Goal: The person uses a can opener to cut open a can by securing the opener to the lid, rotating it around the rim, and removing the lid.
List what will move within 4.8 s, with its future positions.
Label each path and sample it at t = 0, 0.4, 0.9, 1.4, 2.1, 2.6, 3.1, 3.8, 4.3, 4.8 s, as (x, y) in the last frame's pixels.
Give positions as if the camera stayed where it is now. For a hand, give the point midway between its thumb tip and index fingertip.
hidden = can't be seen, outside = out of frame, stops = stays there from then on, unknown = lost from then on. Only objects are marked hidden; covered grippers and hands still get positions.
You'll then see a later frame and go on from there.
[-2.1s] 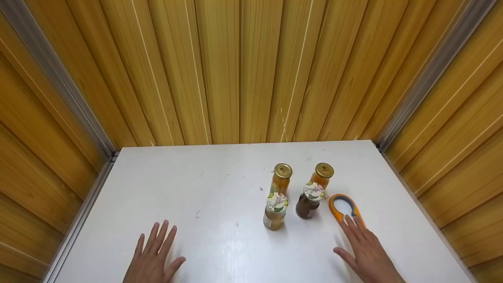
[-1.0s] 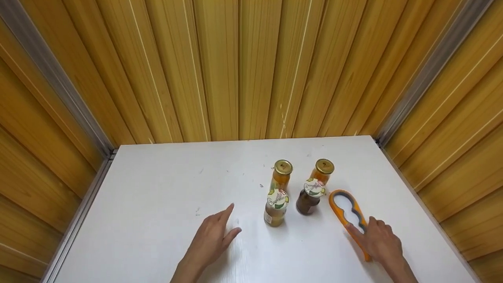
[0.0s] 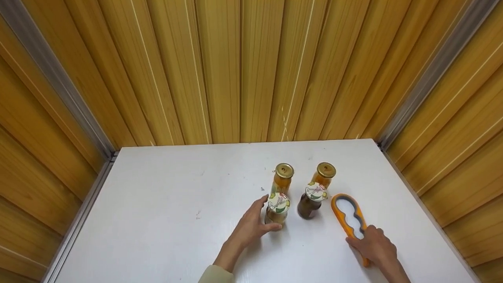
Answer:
orange and gray jar opener: (352, 226) (353, 223) (355, 216) (355, 207) (326, 200) (291, 209) (272, 219) (252, 242) stops
glass jar with pale yellow contents: (276, 215) (276, 216) (277, 214) (276, 214) (259, 213) (249, 223) (247, 240) (248, 254) stops
white floral jar lid: (279, 202) (278, 202) (278, 202) (278, 202) (260, 202) (250, 212) (248, 230) (250, 245) stops
left hand: (279, 212) (281, 211) (287, 211) (286, 210) (269, 209) (260, 220) (259, 237) (260, 257) stops
right hand: (361, 243) (365, 240) (370, 233) (367, 224) (340, 216) (305, 222) (287, 232) (271, 251) (269, 255) (274, 255)

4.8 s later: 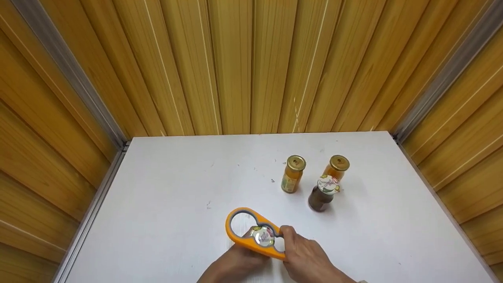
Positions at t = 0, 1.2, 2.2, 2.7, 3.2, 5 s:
right hand: (285, 248) (290, 254) (289, 253) (286, 240) (285, 237) (283, 231)

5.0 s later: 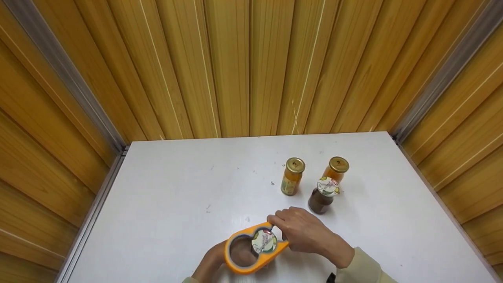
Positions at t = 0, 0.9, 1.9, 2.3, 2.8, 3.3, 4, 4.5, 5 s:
orange and gray jar opener: (263, 243) (262, 244) (282, 228) (289, 231) (290, 236) (289, 239) (290, 239) (295, 239) (295, 240)
glass jar with pale yellow contents: (263, 251) (262, 252) (262, 249) (250, 239) (238, 226) (229, 212) (218, 194) (209, 183) (201, 177)
white floral jar lid: (264, 241) (263, 242) (284, 227) (290, 230) (292, 235) (291, 238) (292, 239) (297, 238) (296, 239)
left hand: (270, 247) (267, 249) (274, 257) (266, 243) (251, 227) (240, 211) (227, 191) (217, 181) (210, 175)
right hand: (283, 235) (279, 233) (300, 223) (308, 228) (308, 234) (307, 236) (308, 237) (313, 238) (313, 239)

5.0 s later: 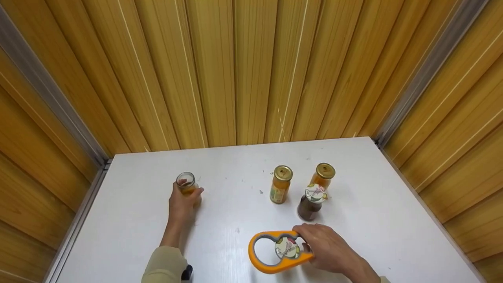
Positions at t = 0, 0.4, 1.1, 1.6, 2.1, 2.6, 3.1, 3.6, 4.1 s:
orange and gray jar opener: (285, 248) (285, 248) (284, 246) (278, 245) (275, 248) (274, 250) (272, 252) stops
white floral jar lid: (287, 248) (287, 247) (286, 245) (280, 243) (278, 247) (276, 249) (274, 252) (273, 253) (270, 253)
left hand: (197, 186) (193, 185) (185, 196) (242, 230) (269, 247) (277, 247) (282, 250) (281, 252) (276, 254)
right hand: (303, 247) (303, 247) (301, 244) (295, 241) (293, 243) (292, 244) (288, 248) stops

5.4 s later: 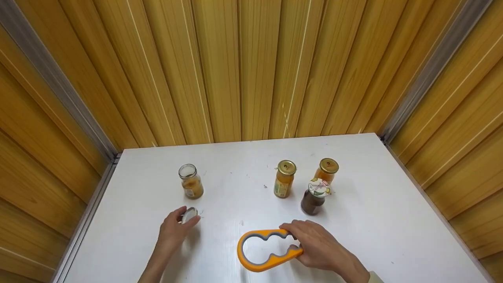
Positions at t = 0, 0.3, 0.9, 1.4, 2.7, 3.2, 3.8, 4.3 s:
orange and gray jar opener: (274, 248) (274, 247) (274, 247) (275, 248) (277, 248) (279, 248) (286, 247) (296, 244)
left hand: (197, 214) (198, 209) (198, 211) (198, 213) (197, 213) (201, 209) (235, 198) (260, 191)
right hand: (289, 243) (289, 243) (288, 244) (289, 244) (292, 247) (293, 247) (300, 247) (312, 246)

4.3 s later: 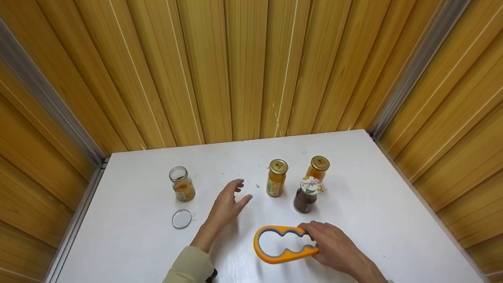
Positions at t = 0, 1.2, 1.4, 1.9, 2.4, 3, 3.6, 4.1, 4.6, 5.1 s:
orange and gray jar opener: (290, 243) (303, 239) (304, 240) (304, 238) (301, 235) (293, 231) (279, 227) (266, 234) (259, 242) (258, 244)
gold-lidded jar with orange contents: (277, 178) (277, 177) (276, 177) (273, 184) (265, 197) (256, 215) (253, 235) (254, 248) (255, 252) (256, 253)
left hand: (252, 191) (282, 176) (282, 177) (279, 182) (272, 196) (263, 215) (261, 233) (264, 245) (264, 249) (260, 254)
right hand: (306, 244) (319, 242) (320, 242) (320, 241) (317, 238) (309, 233) (295, 228) (282, 233) (275, 238) (274, 241)

